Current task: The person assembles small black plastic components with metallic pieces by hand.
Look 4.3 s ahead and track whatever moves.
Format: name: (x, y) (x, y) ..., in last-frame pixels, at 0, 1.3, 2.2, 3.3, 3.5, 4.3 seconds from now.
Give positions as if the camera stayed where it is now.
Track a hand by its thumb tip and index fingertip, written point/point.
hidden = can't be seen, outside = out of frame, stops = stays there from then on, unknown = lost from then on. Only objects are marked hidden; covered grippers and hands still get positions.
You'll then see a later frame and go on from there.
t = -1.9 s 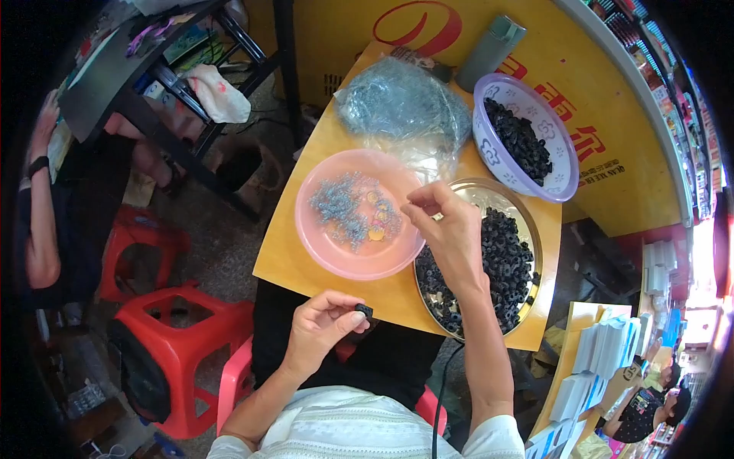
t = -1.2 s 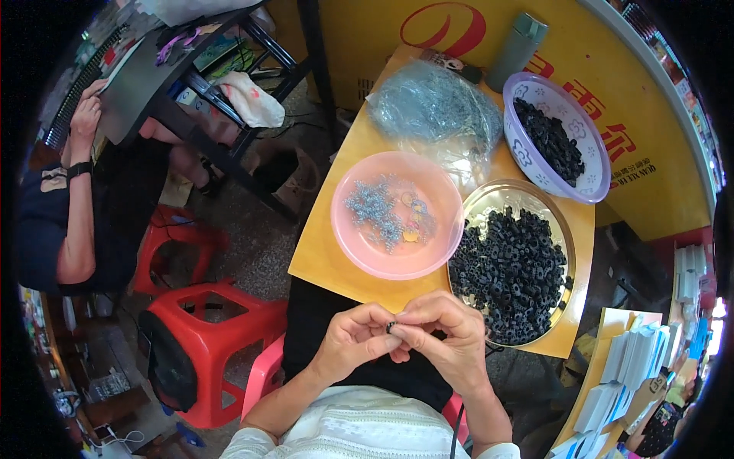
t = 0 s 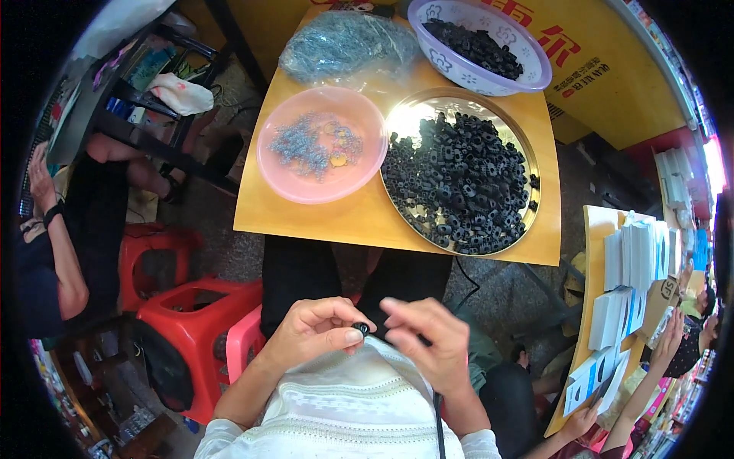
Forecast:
black plastic housing: (360, 328) (363, 254) (360, 255) (379, 245) (381, 233) hidden
left hand: (358, 336)/(369, 326) (359, 268)/(369, 245) (355, 269)/(361, 250) (378, 245)/(387, 244) (368, 237)/(384, 235) outside/(568, 436)
right hand: (389, 333)/(387, 306) (377, 255)/(374, 241) (373, 251)/(367, 239) (380, 259)/(383, 233) (380, 250)/(387, 222) (482, 190)/(481, 177)

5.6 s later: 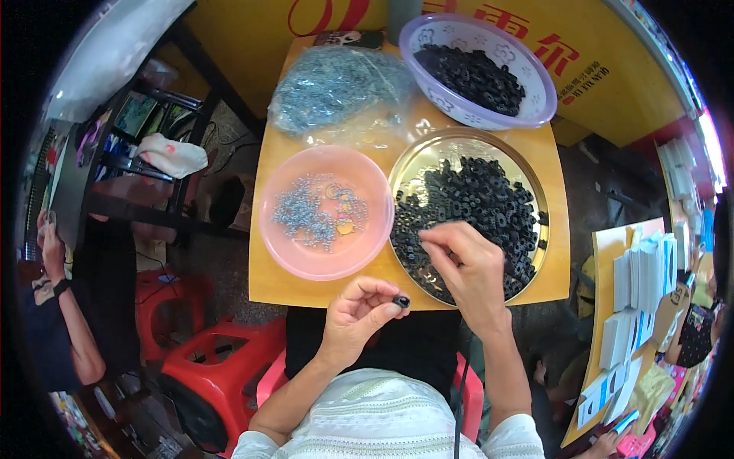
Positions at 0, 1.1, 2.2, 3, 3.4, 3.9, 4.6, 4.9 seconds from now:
black plastic housing: (400, 302) (345, 300) (333, 291) (384, 361) (390, 356) (377, 333) (367, 317) (372, 323)
small black plastic insert: hidden hidden hidden hidden hidden (412, 294) (387, 314) (381, 321)
left hand: (393, 310)/(391, 291) (342, 311)/(343, 292) (333, 301)/(327, 284) (377, 368)/(386, 355) (382, 361)/(391, 350) (374, 341)/(378, 327) (365, 328)/(367, 311) (369, 332)/(372, 314)
right hand: (430, 246)/(431, 237) (374, 213)/(377, 209) (344, 295)/(348, 283) (396, 343)/(400, 336) (438, 281)/(445, 274) (424, 298)/(425, 289) (395, 315)/(395, 307) (389, 327)/(393, 315)

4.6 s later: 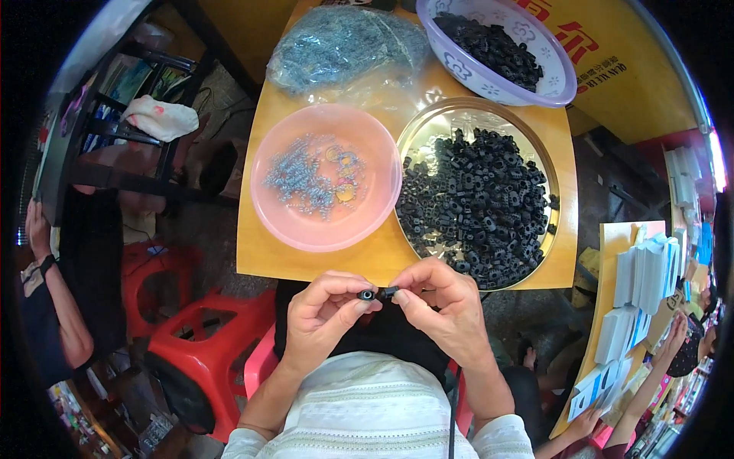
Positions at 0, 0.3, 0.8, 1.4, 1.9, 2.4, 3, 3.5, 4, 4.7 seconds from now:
black plastic housing: (366, 295) (371, 302) (371, 300) (364, 296) (363, 288) (368, 279) (365, 279) (365, 278) (377, 278) (424, 205)
left hand: (363, 307)/(366, 288) (367, 311)/(370, 292) (365, 312)/(370, 293) (362, 304)/(364, 288) (363, 299)/(363, 283) (361, 288)/(369, 273) (362, 286)/(368, 272) (363, 285)/(367, 272) (368, 282)/(375, 276) (422, 203)/(423, 197)
right hand: (397, 294)/(397, 285) (390, 307)/(395, 294) (388, 304)/(388, 290) (383, 298)/(383, 286) (375, 288)/(377, 279) (383, 278)/(384, 274) (380, 275)/(383, 273) (377, 279)/(383, 277) (376, 294)/(384, 271) (428, 282)/(448, 238)

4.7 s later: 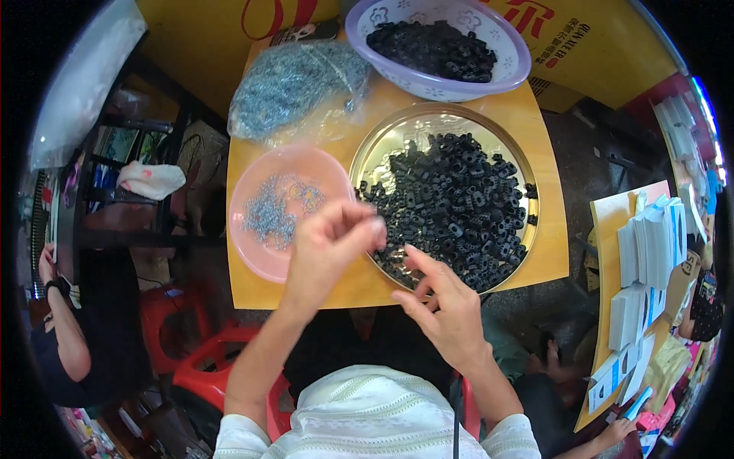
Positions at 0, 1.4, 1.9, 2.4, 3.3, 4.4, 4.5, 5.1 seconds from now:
black plastic housing: hidden hidden hidden hidden (369, 292) (346, 291) (353, 298) (383, 344)
left hand: (374, 223)/(377, 216) (431, 225)/(429, 221) (444, 225)/(438, 222) (393, 279)/(404, 282) (365, 302)/(369, 268) (336, 296)/(336, 279) (342, 303)/(341, 286) (380, 350)/(386, 337)
right hand: (399, 297)/(410, 252) (452, 289)/(452, 276) (449, 256)/(451, 242) (410, 238)/(405, 225) (334, 204)/(338, 199) (365, 299)/(363, 286) (367, 307)/(365, 294) (390, 349)/(390, 333)

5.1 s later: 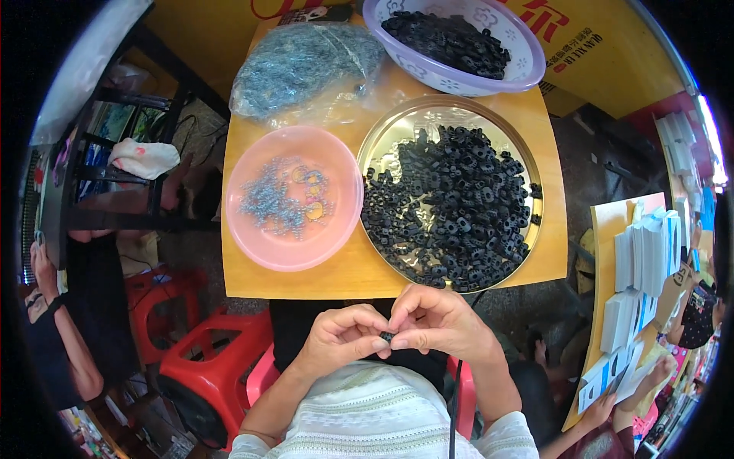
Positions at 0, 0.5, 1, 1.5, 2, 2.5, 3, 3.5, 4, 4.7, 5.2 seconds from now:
black plastic housing: (385, 337) (386, 326) (374, 316) (380, 316) (379, 312) (371, 307) (363, 301) (363, 303) (365, 299) (377, 277) (382, 289)
small black plastic insert: hidden hidden hidden hidden hidden hidden (386, 276) (368, 299) (369, 294) hidden hidden
left hand: (382, 344)/(389, 330) (384, 335)/(390, 321) (373, 326)/(376, 310) (379, 324)/(383, 309) (378, 323)/(381, 308) unknown
right hand: (394, 344)/(395, 327) (395, 254)/(395, 241) (404, 247)/(410, 240) (393, 244)/(400, 234) (396, 243)/(400, 235) (401, 247)/(404, 239) (392, 278)/(389, 268) (377, 298)/(368, 288) (376, 299)/(378, 290) (378, 299)/(379, 262) (381, 304)/(381, 280)

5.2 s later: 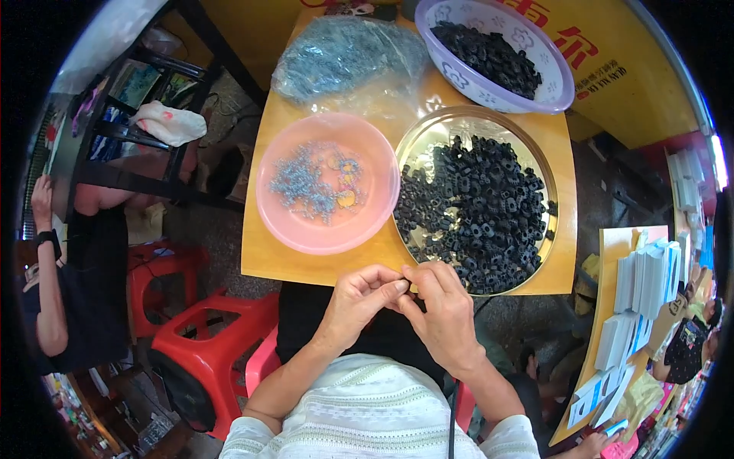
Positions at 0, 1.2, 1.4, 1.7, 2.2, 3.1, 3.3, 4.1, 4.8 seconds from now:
black plastic housing: hidden hidden hidden hidden hidden hidden hidden (462, 300) (411, 311)
left hand: (401, 285)/(408, 282) (503, 149)/(501, 118) (449, 84)/(433, 53) (552, 196)/(553, 169) (476, 192)/(478, 186) (476, 212)/(477, 207) (472, 211)/(472, 208) (457, 294)/(456, 286) (402, 316)/(408, 301)
right hand: (404, 297)/(407, 274) (471, 309)/(477, 295) (484, 296)/(484, 286) (506, 269)/(503, 256) (503, 275)/(500, 263) (509, 284)/(506, 272) (500, 287)/(498, 277) (486, 298)/(484, 286) (415, 321)/(417, 300)

